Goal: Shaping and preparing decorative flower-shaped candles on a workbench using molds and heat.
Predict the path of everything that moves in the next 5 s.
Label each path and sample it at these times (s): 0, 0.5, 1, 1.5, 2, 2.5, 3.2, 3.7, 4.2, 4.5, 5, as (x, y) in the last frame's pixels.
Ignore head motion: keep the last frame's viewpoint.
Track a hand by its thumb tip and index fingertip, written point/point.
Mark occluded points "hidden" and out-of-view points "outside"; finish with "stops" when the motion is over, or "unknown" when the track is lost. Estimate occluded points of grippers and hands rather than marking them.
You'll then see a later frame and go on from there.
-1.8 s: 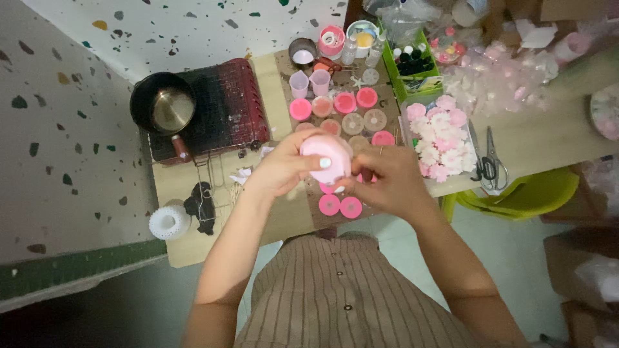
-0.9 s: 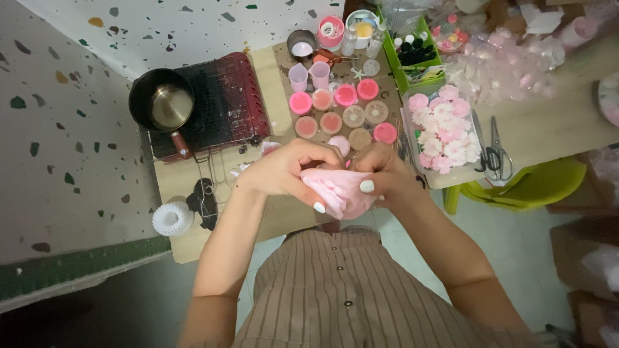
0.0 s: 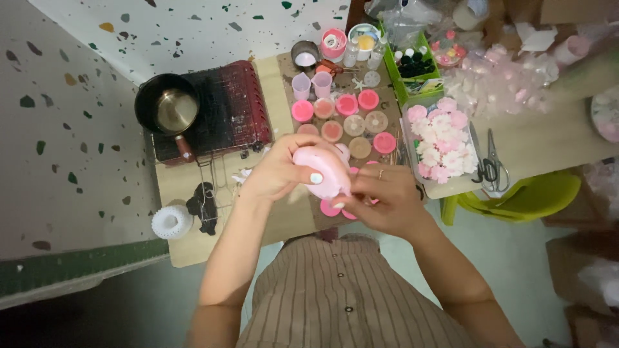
pink silicone flower mold: (322, 171) (333, 202) (340, 215) (341, 211) (321, 162) (323, 181) (333, 190) (329, 153) (332, 148) (336, 142) (333, 148)
pale pink flower candle: hidden hidden hidden hidden hidden hidden hidden (326, 170) (334, 164) (341, 152) (343, 155)
left hand: (319, 179)/(334, 151) (321, 219)/(343, 188) (317, 235)/(330, 204) (315, 233)/(328, 202) (308, 163)/(328, 135) (322, 201)/(337, 174) (311, 212)/(331, 179) (301, 146)/(315, 136) (314, 145)/(310, 150) (318, 151)/(319, 143) (322, 167)/(321, 148)
right hand: (334, 203)/(349, 194) (352, 208)/(377, 205) (363, 210)/(379, 208) (368, 198)/(382, 198) (343, 185)/(348, 179) (343, 201)/(369, 191) (362, 183)/(375, 184) (359, 165)/(360, 168) (356, 142)/(358, 132) (327, 170)/(348, 130) (333, 172)/(347, 132)

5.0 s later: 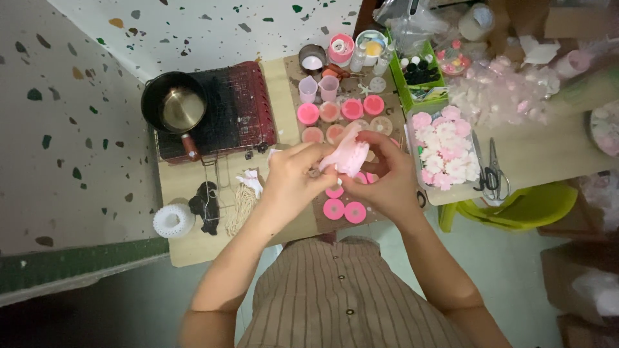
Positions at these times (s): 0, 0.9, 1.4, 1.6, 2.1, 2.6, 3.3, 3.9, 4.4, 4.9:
pink silicone flower mold: (342, 152) (323, 158) (287, 162) (285, 175) (285, 175) (285, 164) (293, 125) (302, 156) (452, 201) (601, 287)
pale pink flower candle: (354, 159) (361, 160) (348, 138) (343, 139) (334, 106) (323, 71) (313, 64) (313, 64) (313, 64) hidden
left hand: (332, 170)/(331, 151) (312, 158)/(323, 139) (278, 158)/(277, 151) (273, 175)/(273, 173) (274, 185)/(274, 185) (272, 172)/(273, 171) (286, 143)/(281, 130) (291, 146)/(311, 143) (449, 181)/(462, 187) (581, 266)/(586, 273)
right hand: (341, 176)/(356, 137) (357, 179)/(354, 140) (367, 137)/(348, 121) (361, 141)/(341, 122) (343, 103)/(338, 99) (327, 66)/(335, 59) (304, 130)/(299, 113) (314, 175)/(316, 141) (467, 223)/(483, 208) outside

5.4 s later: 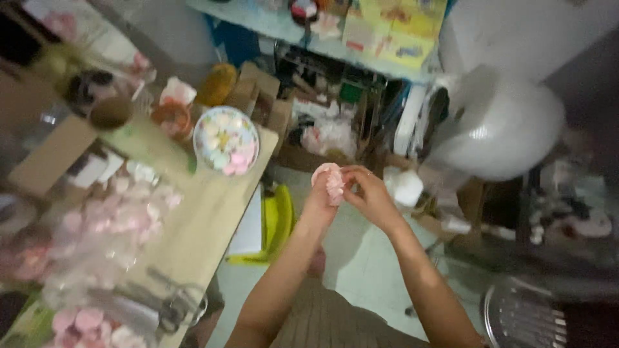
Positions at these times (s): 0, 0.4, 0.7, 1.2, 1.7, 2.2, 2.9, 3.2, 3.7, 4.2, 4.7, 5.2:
pink silicone flower mold: (329, 183) (337, 83) (325, 49) outside outside outside outside outside outside (358, 7) (370, 2) outside
left hand: (326, 172)/(332, 167) (329, 81)/(334, 81) (320, 40)/(321, 47) (337, 2)/(338, 8) outside outside outside outside outside (340, 8)/(351, 12) (348, 4)/(346, 4) (363, 6)/(362, 3)
right hand: (344, 186)/(345, 175) (354, 74)/(355, 66) (368, 41)/(368, 38) outside outside outside outside outside outside outside outside outside

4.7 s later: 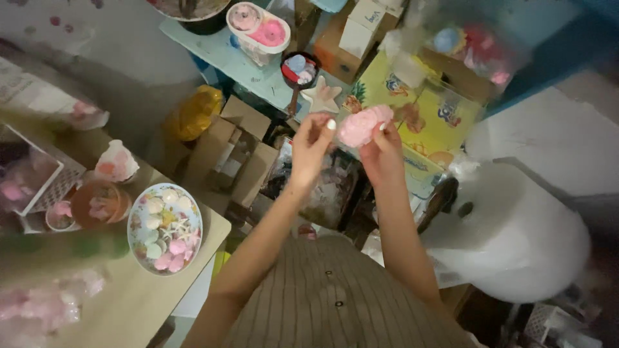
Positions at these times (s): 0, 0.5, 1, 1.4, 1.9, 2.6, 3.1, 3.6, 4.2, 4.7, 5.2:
pink silicone flower mold: (364, 126) (375, 126) (380, 124) (378, 127) (419, 138) (421, 140) (362, 127) (347, 134) (348, 146) (348, 144) (350, 138)
left hand: (331, 125)/(331, 120) (350, 138)/(351, 130) (352, 133)/(357, 127) (335, 121)/(339, 125) (307, 103)/(321, 96) (311, 128)/(319, 131) (319, 116)/(335, 120) (338, 126)/(341, 117) (345, 138)/(341, 122) (347, 140)/(337, 124) (342, 135)/(331, 116)
right hand: (378, 123)/(375, 109) (384, 125)/(385, 111) (388, 125)/(395, 108) (388, 132)/(394, 124) (410, 141)/(421, 140) (410, 150)/(416, 152) (377, 136)/(378, 129) (367, 137)/(390, 113) (362, 155)/(374, 152) (360, 151)/(370, 158) (360, 146)/(369, 153)

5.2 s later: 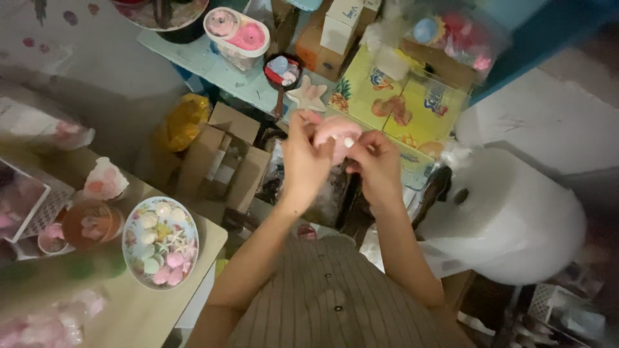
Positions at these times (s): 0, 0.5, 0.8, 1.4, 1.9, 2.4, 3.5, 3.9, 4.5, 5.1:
pink silicone flower mold: (337, 138) (331, 133) (334, 135) (337, 131) (340, 122) (341, 124) (339, 130) (338, 132) (335, 129) (330, 141)
left hand: (328, 136)/(316, 118) (328, 132)/(315, 118) (334, 136)/(316, 118) (336, 133)/(321, 117) (324, 122)/(331, 119) (332, 130)/(330, 117) (327, 131)/(333, 121) (329, 138)/(336, 124) (320, 123)/(330, 118) (323, 118)/(333, 117)
right hand: (348, 145)/(357, 151) (346, 147)/(348, 133) (350, 150)/(351, 138) (343, 148)/(349, 135) (362, 137)/(356, 130) (349, 141)/(352, 131) (362, 135)/(359, 125) (344, 143)/(348, 134) (367, 137)/(354, 134) (332, 153)/(337, 143)

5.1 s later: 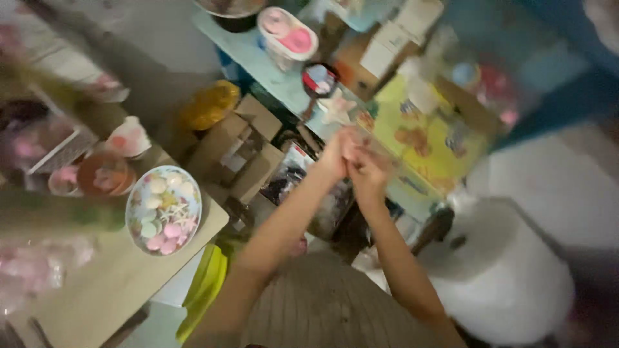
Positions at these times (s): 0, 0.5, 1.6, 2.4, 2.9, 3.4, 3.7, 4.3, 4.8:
pink silicone flower mold: (354, 147) (329, 179) outside outside outside stops
black-handled scissors: hidden outside outside outside outside outside outside (24, 333) (35, 315)
left hand: (348, 128)/(358, 129) (258, 184)/(254, 182) outside outside outside outside outside outside outside
right hand: (353, 160)/(360, 150) (340, 168)/(344, 162) outside outside outside outside/(77, 346) outside/(95, 341) (88, 331)/(94, 315) (92, 315)/(99, 305)

